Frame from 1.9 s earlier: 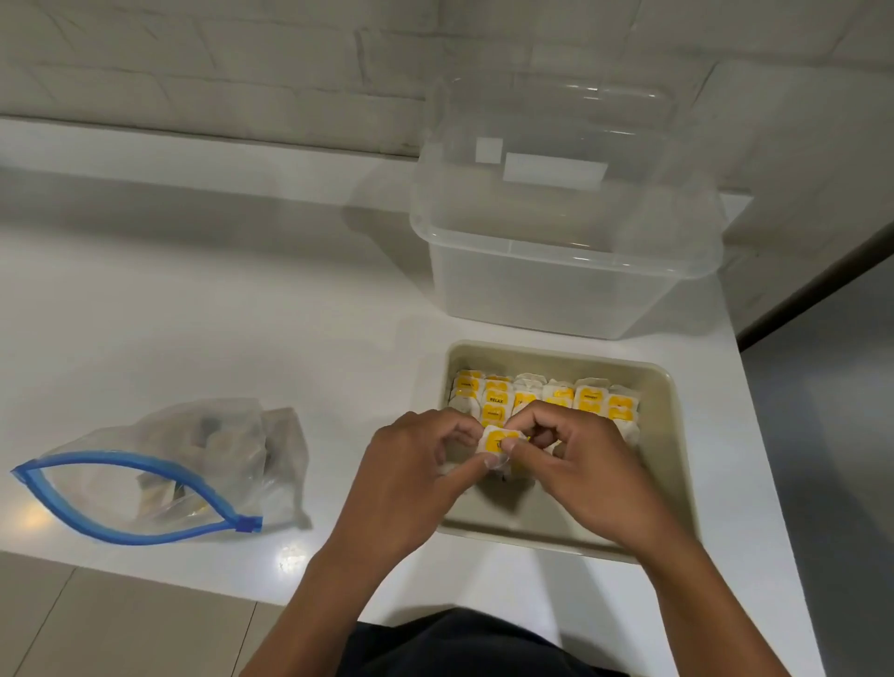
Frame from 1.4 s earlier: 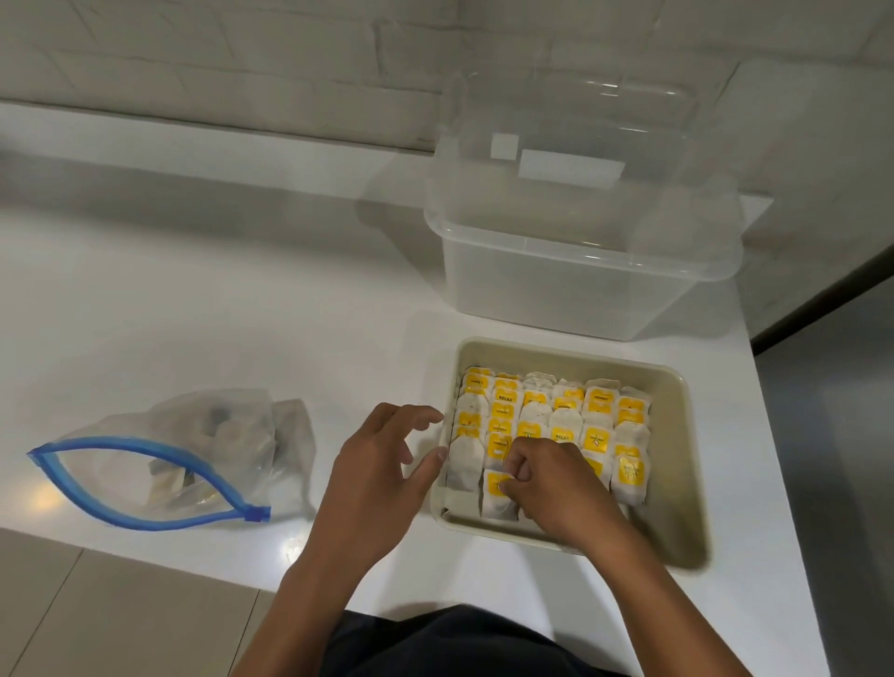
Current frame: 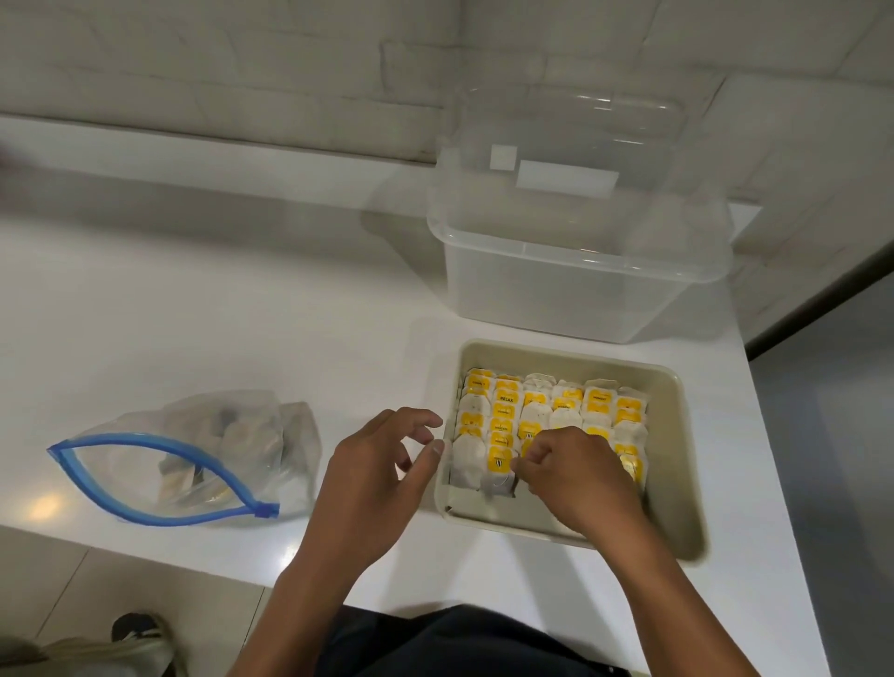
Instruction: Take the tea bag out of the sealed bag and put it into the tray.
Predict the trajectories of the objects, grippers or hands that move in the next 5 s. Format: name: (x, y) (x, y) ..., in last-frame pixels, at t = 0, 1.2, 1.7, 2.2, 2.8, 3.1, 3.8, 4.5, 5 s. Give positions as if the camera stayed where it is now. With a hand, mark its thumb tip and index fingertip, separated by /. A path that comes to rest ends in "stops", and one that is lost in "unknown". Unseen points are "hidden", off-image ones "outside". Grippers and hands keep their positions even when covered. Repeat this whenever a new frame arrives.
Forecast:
clear zip bag with blue seal: (193, 458) (204, 449) (211, 462) (204, 456) (203, 454) (180, 458) (190, 457) (213, 448) (178, 450)
tea bag with yellow tag: hidden hidden hidden hidden hidden (148, 480) (119, 482) (112, 473) (103, 458)
left hand: (437, 446)/(443, 425) (150, 476)/(75, 432) (138, 493)/(86, 440) (148, 492)/(100, 421) (133, 495)/(107, 421) (122, 486)/(58, 428) (107, 487)/(112, 481) (98, 481)/(106, 477) (92, 464)/(95, 469)
right hand: (515, 456)/(528, 476) (191, 495)/(175, 490) (186, 506)/(173, 468) (170, 475)/(177, 498) (168, 470)/(183, 469) (152, 469)/(162, 484) (188, 494)/(163, 463) (182, 472)/(194, 464) (149, 461)/(159, 472)

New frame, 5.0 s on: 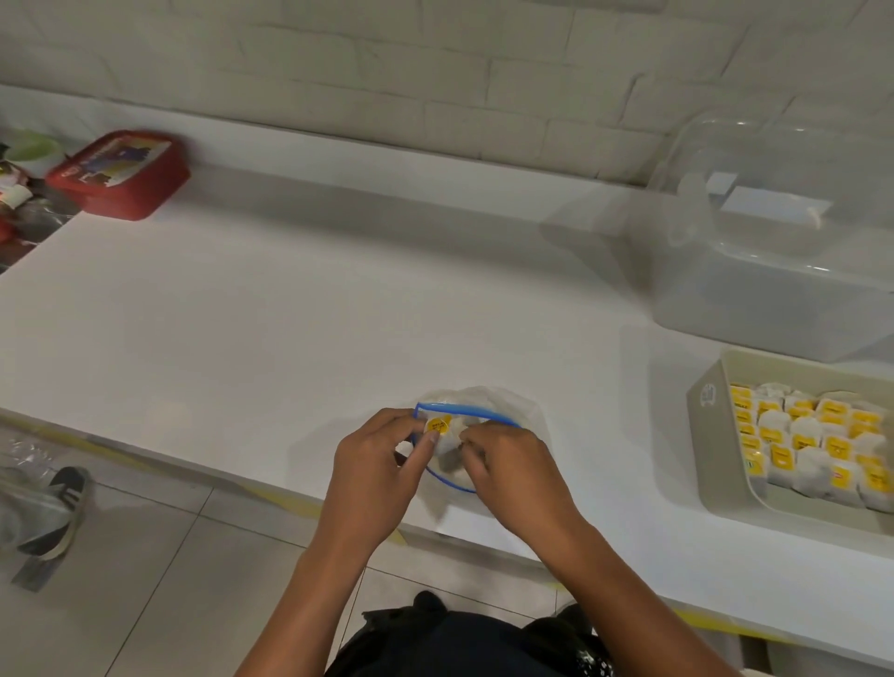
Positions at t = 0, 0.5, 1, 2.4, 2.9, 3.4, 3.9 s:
clear zip bag with blue seal: (478, 430) (493, 451) stops
tea bag with yellow tag: (441, 430) (452, 414) (572, 385) (839, 422) (832, 424) (860, 432) (876, 487)
tea bag with yellow tag: hidden (500, 429) (601, 412) (788, 485) stops
left hand: (431, 435)/(435, 439) (447, 422)/(450, 421) (548, 392)/(552, 391) (805, 427)/(795, 434) (795, 429)/(794, 436) (830, 433)/(823, 434) (814, 476)/(820, 480)
right hand: (468, 437)/(464, 449) (513, 427)/(505, 428) (617, 408)/(608, 408) (794, 472)/(808, 484) (791, 468)/(807, 467) (864, 447)/(862, 444) (868, 484)/(890, 499)

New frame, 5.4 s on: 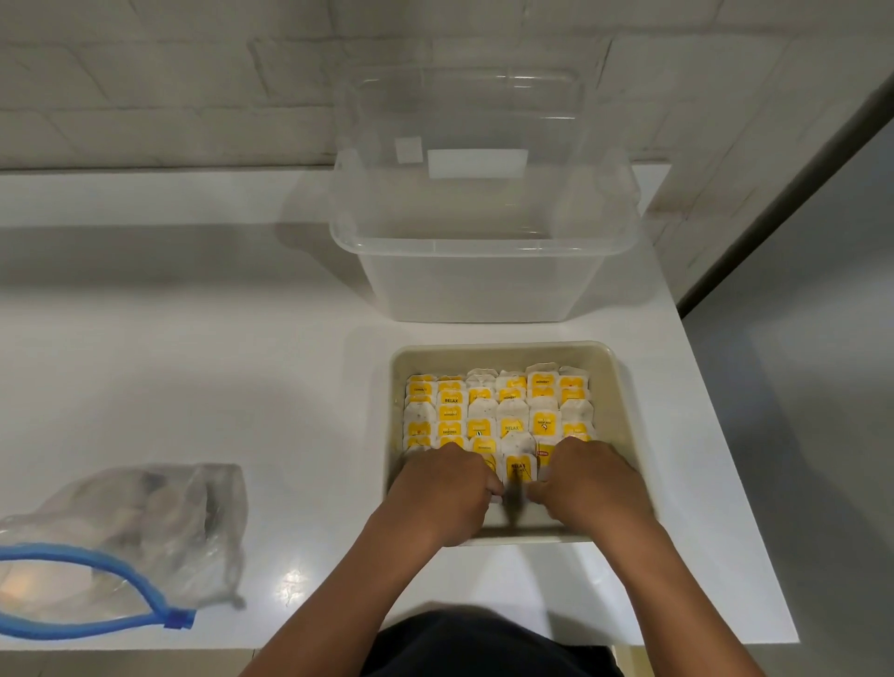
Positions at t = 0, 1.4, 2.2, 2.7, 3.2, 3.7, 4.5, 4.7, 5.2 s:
clear zip bag with blue seal: (123, 549) (123, 549) (123, 549) (113, 528) (71, 557) (61, 568) (155, 518) (132, 526) (141, 540)
tea bag with yellow tag: (548, 458) hidden (503, 481) stops
white tea bag: hidden hidden hidden hidden (59, 562) outside outside outside outside
tea bag with yellow tag: hidden hidden hidden hidden hidden hidden hidden (91, 559) (18, 576)
left hand: (484, 480)/(509, 479) (411, 468)/(424, 454) outside (36, 618)/outside outside outside outside outside outside
right hand: (518, 479)/(552, 480) (427, 471)/(430, 468) (33, 615)/(15, 618) (102, 586)/(95, 560) (50, 548)/(60, 575) (4, 577)/outside (126, 556)/(126, 546) (106, 562)/(101, 573) (65, 568)/(21, 572)

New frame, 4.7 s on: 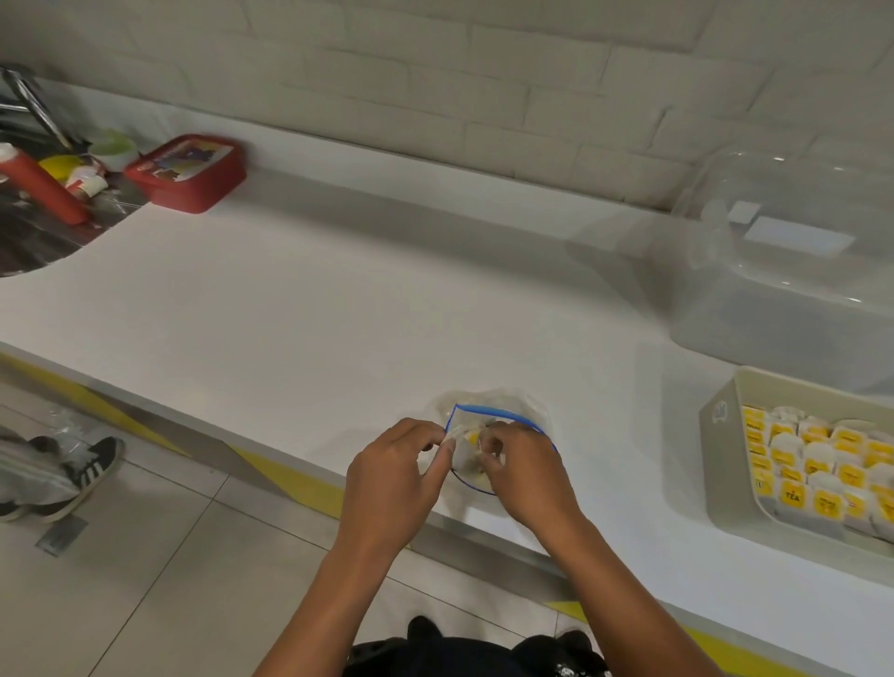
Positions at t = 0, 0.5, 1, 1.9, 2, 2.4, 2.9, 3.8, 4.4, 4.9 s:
white tea bag: (441, 444) (450, 430) (479, 424) (468, 430) (468, 430) (505, 424) (634, 427) outside (879, 535) (867, 524)
tea bag with yellow tag: (482, 444) (504, 430) (538, 427) (527, 449) (526, 446) (545, 443) (711, 433) outside outside outside
left hand: (449, 441)/(449, 448) (454, 428)/(454, 429) (475, 425)/(477, 435) (474, 423)/(470, 432) (476, 425)/(470, 432) (508, 423)/(506, 434) (624, 409)/(637, 399) outside (887, 517)/(867, 516) (869, 490)/(854, 486)
right hand: (492, 451)/(489, 458) (533, 436)/(514, 426) (533, 449)/(528, 428) (529, 437)/(529, 444) (530, 432)/(530, 438) (552, 432)/(555, 447) (687, 418)/(684, 427) outside outside outside

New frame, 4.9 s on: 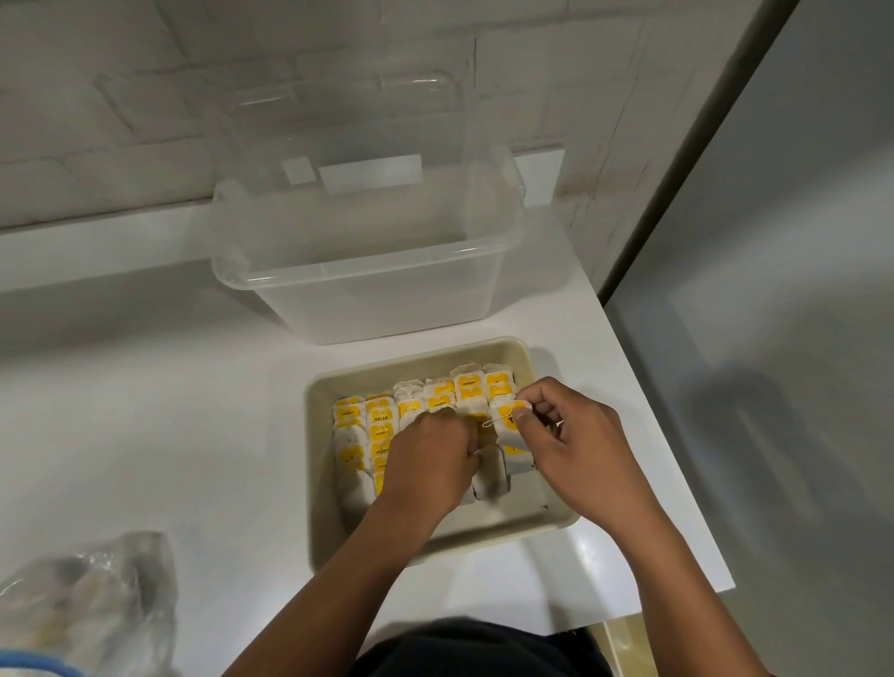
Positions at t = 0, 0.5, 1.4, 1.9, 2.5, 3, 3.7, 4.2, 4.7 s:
clear zip bag with blue seal: (87, 614) (87, 614) (87, 614) (87, 614) (87, 614) (87, 614) (87, 614) (62, 607) (69, 599)
tea bag with yellow tag: (511, 422) (509, 423) (520, 467) (522, 461) (521, 461) (517, 464) (511, 469) stops
left hand: (478, 440)/(471, 438) (473, 416)/(486, 402) (503, 447)/(493, 442) (509, 434)/(497, 420) (511, 457)/(495, 411) (363, 474)/(363, 449) outside outside outside
right hand: (519, 408)/(518, 414) (515, 415)/(512, 417) (523, 405)/(511, 391) (522, 404)/(510, 391) (523, 404)/(509, 391) (366, 456)/(346, 463) outside (19, 649)/(27, 628) (21, 621)/(47, 617)

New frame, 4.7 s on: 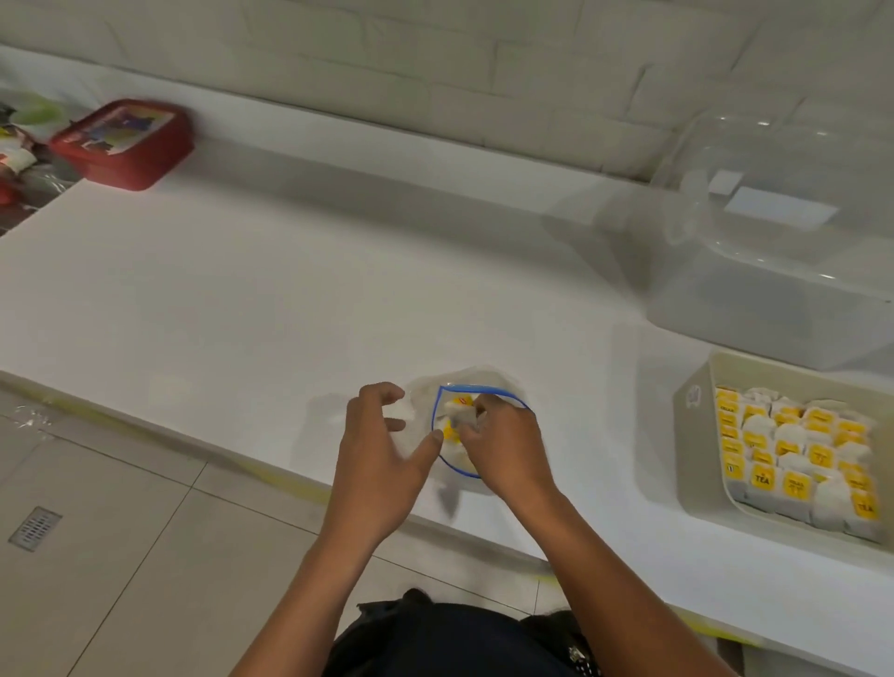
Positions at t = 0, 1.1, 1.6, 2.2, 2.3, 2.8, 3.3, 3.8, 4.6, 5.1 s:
tea bag with yellow tag: (458, 426) (444, 480) (426, 465) (481, 442) (501, 430) (662, 425) (819, 426) (802, 402) (767, 411) (755, 411)
tea bag with yellow tag: hidden (449, 433) (446, 434) (505, 434) (530, 446) (697, 452) (882, 450) (829, 453) (726, 475) (740, 485)
left hand: (441, 431)/(407, 394) (446, 474)/(439, 470) (424, 457)/(416, 468) (476, 427)/(478, 427) (495, 418)/(505, 416) (652, 407)/(670, 402) (808, 404)/(817, 403) (790, 388)/(788, 388) (769, 401)/(756, 413) (760, 399)/(743, 414)
right hand: (464, 416)/(474, 422) (458, 478)/(458, 476) (458, 433)/(457, 439) (504, 439)/(493, 422) (529, 438)/(516, 435) (678, 452)/(668, 433) (848, 445)/(867, 448) (806, 444)/(815, 449) (716, 464)/(703, 459) (745, 481)/(749, 481)

